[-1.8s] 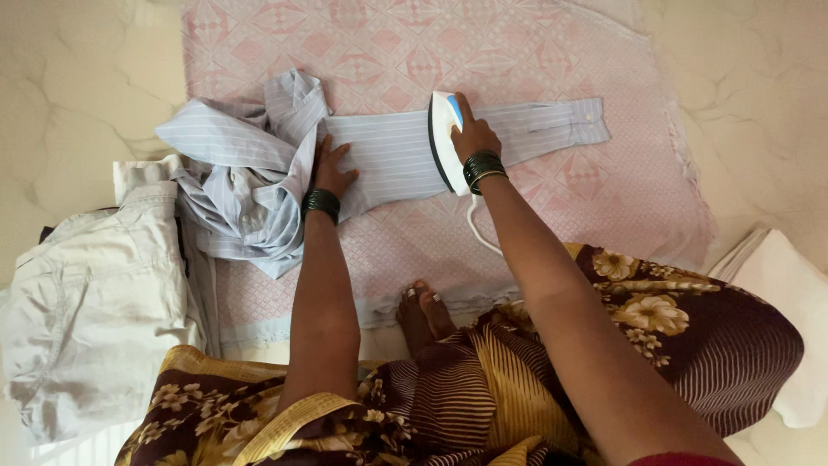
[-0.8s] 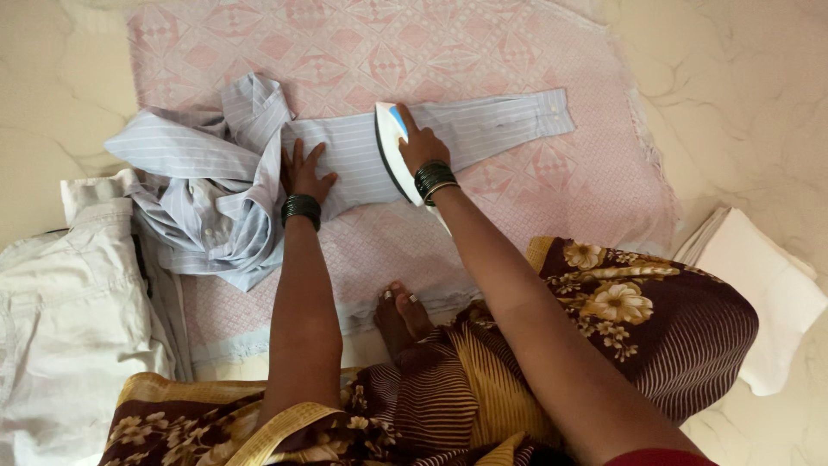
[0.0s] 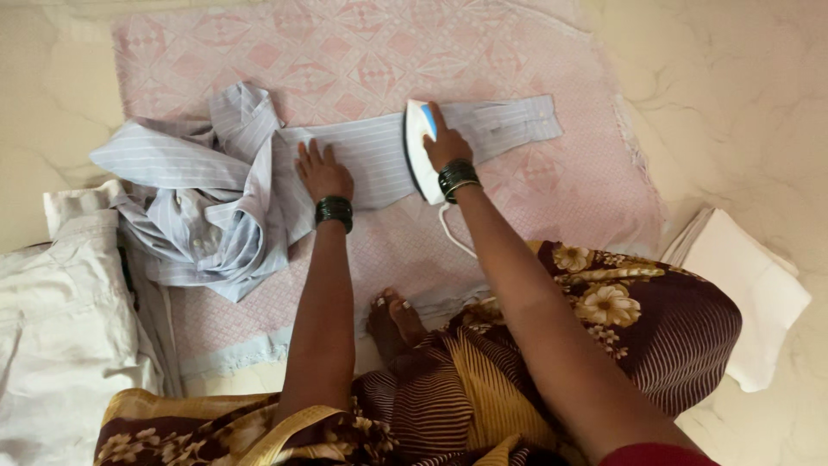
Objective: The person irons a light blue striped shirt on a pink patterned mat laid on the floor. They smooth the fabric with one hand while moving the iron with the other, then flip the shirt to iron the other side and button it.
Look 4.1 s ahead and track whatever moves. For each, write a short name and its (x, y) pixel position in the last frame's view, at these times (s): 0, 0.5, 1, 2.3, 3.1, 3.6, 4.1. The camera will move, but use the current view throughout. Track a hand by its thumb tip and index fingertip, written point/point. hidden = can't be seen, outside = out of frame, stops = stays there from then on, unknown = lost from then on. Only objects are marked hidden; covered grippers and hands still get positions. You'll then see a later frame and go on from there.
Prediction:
white and blue iron: (422, 151) (418, 147) (490, 135) (506, 140) (485, 167) stops
light blue striped shirt: (252, 185) (252, 185) (252, 185) (252, 185) (252, 185) (252, 185) (284, 166)
left hand: (342, 169)/(332, 146) (374, 170)/(358, 145) (376, 171)/(358, 147) (375, 180)/(357, 150) (355, 122)/(437, 80) (340, 161)/(394, 136) (351, 185)/(355, 190)
right hand: (423, 138)/(434, 100) (421, 135)/(428, 98) (496, 121)/(512, 88) (511, 125)/(531, 94) (487, 157)/(502, 120) stops

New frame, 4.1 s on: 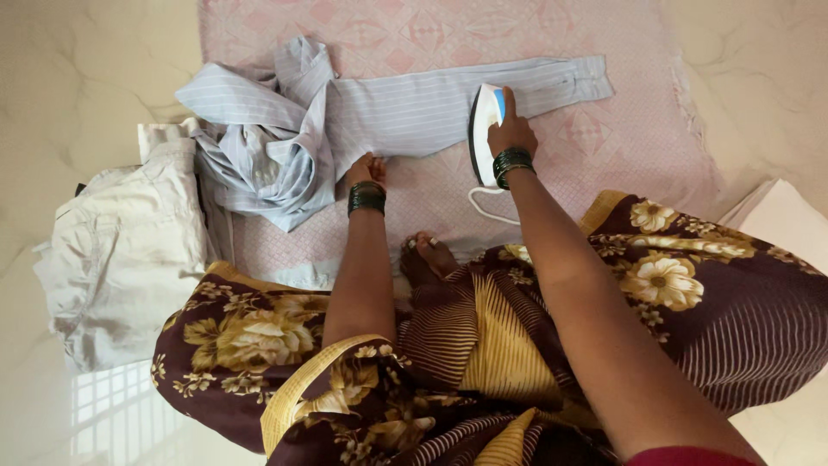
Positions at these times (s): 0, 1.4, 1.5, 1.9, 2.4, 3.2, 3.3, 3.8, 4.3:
white and blue iron: (488, 135) (483, 136) (483, 136) (443, 122) (398, 159) (380, 143) (377, 138) (409, 170) (388, 151)
left hand: (368, 153)/(370, 157) (363, 174)/(362, 182) (362, 175)/(363, 180) (366, 176)/(366, 184) (370, 146)/(371, 160) (345, 131)/(340, 122) (343, 131)/(338, 123) (338, 130)/(335, 124) (363, 143)/(358, 134)
right hand: (494, 125)/(510, 86) (487, 126)/(503, 88) (487, 126)/(503, 89) (442, 117)/(456, 74) (396, 152)/(393, 112) (385, 143)/(370, 100) (380, 137)/(366, 94) (415, 172)/(384, 133) (393, 147)/(386, 107)

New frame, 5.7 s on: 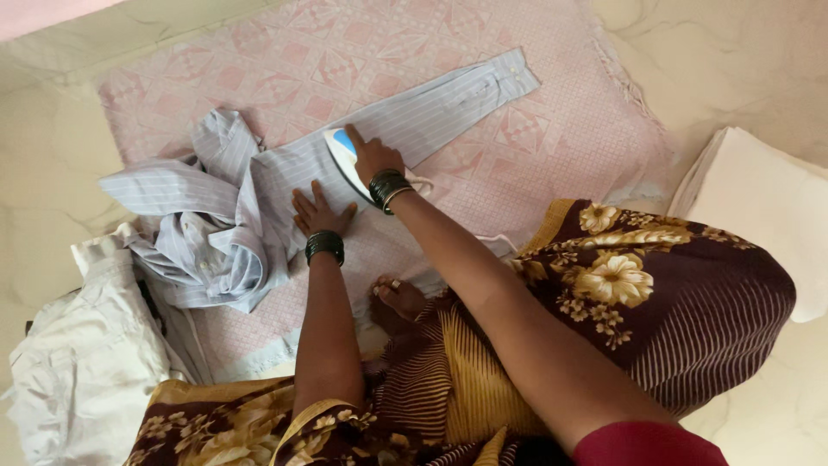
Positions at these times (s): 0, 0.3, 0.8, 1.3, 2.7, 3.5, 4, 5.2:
white and blue iron: (354, 163) (419, 131) (428, 138) (401, 136) (559, 179) (612, 217) stops
light blue striped shirt: (246, 207) (246, 207) (246, 207) (246, 207) (242, 216) (320, 171) (329, 158) (357, 170)
left hand: (356, 206)/(310, 181) (357, 208)/(310, 182) (358, 208)/(311, 182) (356, 208)/(310, 181) (259, 225)/(227, 221) (300, 87)/(305, 91) (282, 82)/(287, 87) (229, 114)/(191, 67)
right hand: (363, 156)/(352, 123) (430, 120)/(430, 82) (430, 125)/(444, 100) (400, 125)/(414, 96) (565, 156)/(573, 115) (490, 136)/(495, 110) (406, 161)/(407, 154) (479, 100)/(476, 73)

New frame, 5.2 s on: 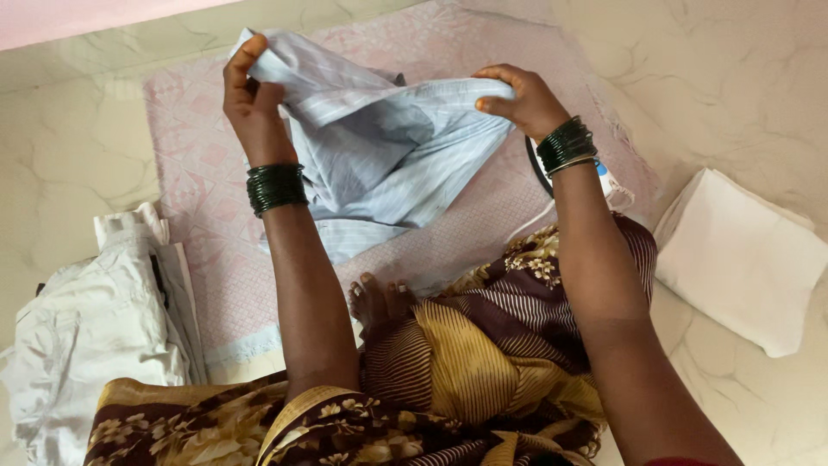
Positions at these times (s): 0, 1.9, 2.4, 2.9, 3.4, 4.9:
light blue striped shirt: (375, 142) (382, 128) (371, 130) (362, 130) (359, 127) hidden
left hand: (278, 82)/(257, 38) (252, 66)/(217, 26) (320, 212)/(288, 220) (318, 216)/(307, 221) (167, 146)/(159, 147) (421, 302)/(400, 298)
right hand: (481, 96)/(480, 77) (458, 46)/(458, 17) (513, 154)/(518, 144) (502, 162)/(509, 157) (531, 82)/(538, 70) unknown

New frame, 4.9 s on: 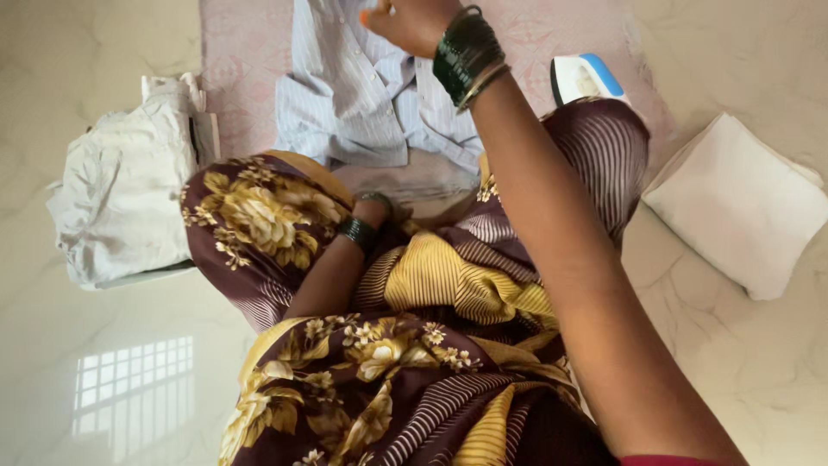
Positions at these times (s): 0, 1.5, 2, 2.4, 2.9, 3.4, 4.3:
left hand: (411, 208)/(393, 207) (373, 129)/(368, 122) (378, 123)/(376, 124) (378, 122)/(378, 122) (380, 124)/(379, 123) (377, 125)/(377, 124) (375, 134)/(373, 134)

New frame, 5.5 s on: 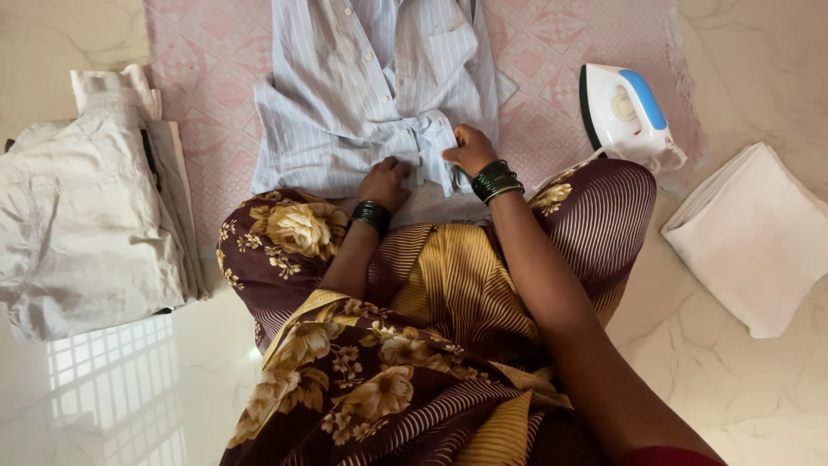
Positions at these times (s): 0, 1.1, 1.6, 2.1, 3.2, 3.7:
light blue striped shirt: (379, 91) (382, 107) stops
left hand: (404, 189)/(406, 175) (397, 171)/(394, 166) (402, 166)/(397, 164) (401, 165)/(397, 164) (396, 159)/(388, 146) (302, 152)/(256, 140)
right hand: (443, 152)/(448, 142) (414, 165)/(418, 160) (412, 161)/(416, 155) (411, 157)/(407, 160) (416, 153)/(415, 155) (482, 138)/(503, 137)

